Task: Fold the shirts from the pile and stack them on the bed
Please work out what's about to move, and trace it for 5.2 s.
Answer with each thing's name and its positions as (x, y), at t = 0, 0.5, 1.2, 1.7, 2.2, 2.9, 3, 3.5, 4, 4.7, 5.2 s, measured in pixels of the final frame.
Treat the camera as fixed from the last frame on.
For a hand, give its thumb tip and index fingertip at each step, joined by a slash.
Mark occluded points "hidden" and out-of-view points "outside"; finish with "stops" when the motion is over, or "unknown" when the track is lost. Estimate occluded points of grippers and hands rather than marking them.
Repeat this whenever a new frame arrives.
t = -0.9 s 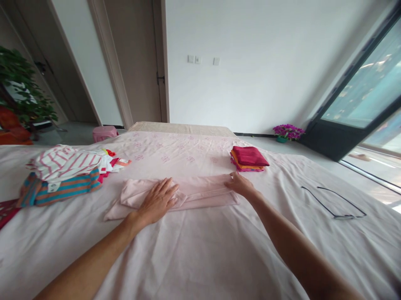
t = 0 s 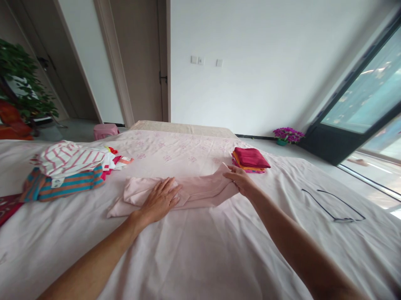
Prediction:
pale pink shirt: (185, 192) (181, 192) (177, 192) (174, 191) (172, 191) (173, 189) (172, 189) (174, 188) (187, 189) (169, 183) (173, 186)
left hand: (178, 198)/(182, 187) (178, 199)/(182, 187) (178, 198)/(182, 186) (178, 198)/(184, 188) (178, 198)/(185, 191) (181, 202)/(188, 195) (180, 201)/(187, 196) (178, 200)/(186, 196) (184, 204)/(192, 195) (167, 173)/(174, 181) (168, 183)/(168, 180)
right hand: (223, 175)/(221, 169) (191, 183)/(191, 172) (191, 187)/(190, 178) (198, 202)/(193, 196) (191, 197)/(185, 193) (194, 197)/(188, 196) (202, 189)/(199, 183) (198, 184)/(197, 185) (213, 183)/(212, 179) (172, 190)/(166, 176) (193, 202)/(182, 185)

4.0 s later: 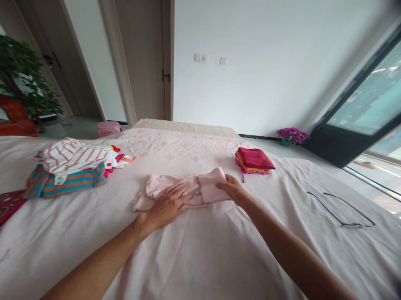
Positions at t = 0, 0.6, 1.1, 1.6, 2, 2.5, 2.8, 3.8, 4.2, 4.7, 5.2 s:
pale pink shirt: (190, 189) (171, 183) (176, 186) (172, 187) (176, 189) (173, 192) (167, 187) (168, 201) (163, 199) (171, 186) (169, 185)
left hand: (187, 205)/(194, 195) (170, 173)/(177, 181) (171, 183)/(171, 180) (157, 185)/(157, 167) (174, 184)/(177, 173) (169, 188)/(169, 178) (178, 208)/(181, 195) (161, 198)/(159, 183) (160, 193)/(162, 173) (166, 184)/(162, 175) (176, 198)/(173, 180)
right hand: (217, 184)/(215, 180) (175, 190)/(168, 176) (195, 202)/(185, 185) (190, 205)/(176, 194) (188, 191)/(179, 185) (175, 188)/(175, 175) (178, 178)/(177, 177) (182, 194)/(181, 191) (183, 194)/(184, 201) (195, 185)/(189, 183) (197, 193)/(192, 184)

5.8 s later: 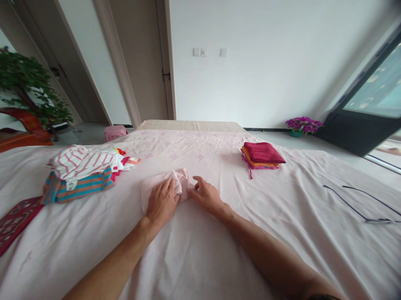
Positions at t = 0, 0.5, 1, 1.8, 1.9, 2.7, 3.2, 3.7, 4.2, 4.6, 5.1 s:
pale pink shirt: (170, 184) (170, 186) (167, 183) (170, 184) (168, 184) (165, 182) (165, 184) (163, 192) (161, 191) (162, 192) (169, 181)
left hand: (176, 193)/(176, 181) (162, 184)/(168, 182) (169, 188)/(171, 174) (167, 188)/(169, 174) (163, 185)/(166, 174) (163, 184)/(162, 171) (177, 193)/(174, 179) (156, 188)/(162, 181) (155, 192)/(152, 180) (154, 189)/(142, 180) (156, 186)/(159, 181)
right hand: (192, 190)/(193, 179) (187, 183)/(185, 172) (178, 191)/(176, 177) (179, 175)/(180, 171) (180, 177)/(177, 170) (175, 187)/(176, 169) (182, 190)/(178, 172) (162, 183)/(161, 173) (167, 184)/(164, 177) (170, 187)/(174, 183) (187, 178)/(182, 175)

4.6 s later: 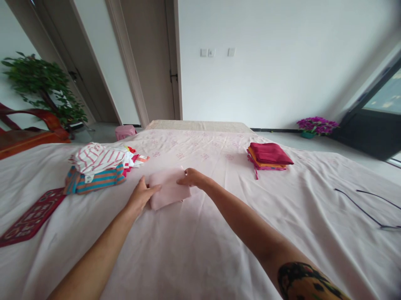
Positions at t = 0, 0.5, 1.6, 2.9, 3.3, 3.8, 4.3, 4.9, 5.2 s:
pale pink shirt: (169, 187) (176, 177) (184, 186) (184, 186) (183, 185) (181, 186) (180, 187) (183, 192) (182, 191)
left hand: (162, 184)/(151, 176) (164, 181)/(167, 177) (182, 198)/(189, 194) (189, 201)/(195, 197) (187, 202)/(195, 197) (188, 205)/(197, 196) (195, 203)/(197, 199) (162, 209)/(179, 203) (160, 205)/(179, 199)
right hand: (177, 184)/(180, 180) (192, 175)/(189, 172) (193, 176)/(190, 169) (187, 171)/(186, 171) (187, 172)/(186, 172) (190, 170)/(190, 175) (184, 181)/(180, 179) (204, 198)/(189, 193) (198, 196)/(186, 191)

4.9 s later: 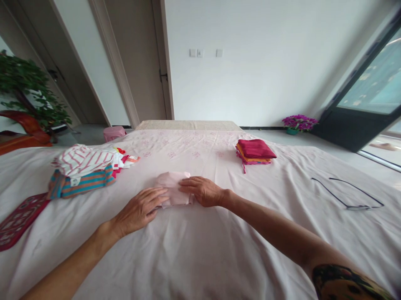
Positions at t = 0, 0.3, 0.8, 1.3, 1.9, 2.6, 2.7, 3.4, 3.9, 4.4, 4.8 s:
pale pink shirt: (174, 188) (172, 188) (174, 182) (180, 182) (181, 182) (179, 179) (178, 178) (178, 179) (179, 181) (177, 180) (175, 179)
left hand: (153, 207)/(170, 199) (151, 202)/(170, 195) (157, 171)/(159, 166) (178, 181)/(183, 173) (183, 187)/(183, 173) (179, 182)/(185, 174) (182, 184)/(188, 175) (182, 182)/(185, 176) (177, 179)/(178, 173) (183, 183)/(186, 172) (177, 195)/(190, 179)
right hand: (194, 193)/(179, 189) (188, 191)/(176, 188) (188, 168)/(183, 169) (189, 176)/(186, 168) (194, 187)/(190, 176) (194, 188)/(189, 172) (194, 187)/(190, 171) (197, 188)/(193, 176) (198, 187)/(191, 181) (195, 187)/(190, 186) (195, 187)/(188, 180)

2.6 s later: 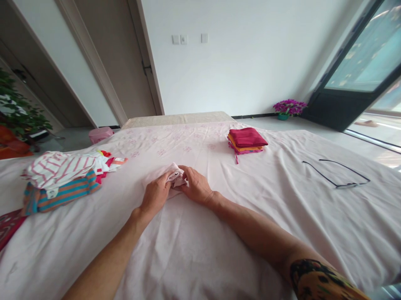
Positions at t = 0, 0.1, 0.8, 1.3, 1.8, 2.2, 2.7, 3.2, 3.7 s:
left hand: (168, 181)/(174, 171) (172, 182)/(177, 172) (172, 180)/(175, 174) (165, 178)/(167, 171) (172, 181)/(175, 170) (168, 195)/(180, 176) (158, 197)/(173, 186) (157, 200)/(172, 187) (171, 182)/(175, 171)
right hand: (185, 185)/(179, 169) (184, 184)/(179, 168) (188, 184)/(184, 173) (189, 183)/(182, 178) (187, 184)/(181, 183) (185, 184)/(177, 177) (183, 186)/(180, 187) (191, 185)/(181, 184) (175, 183)/(170, 169)

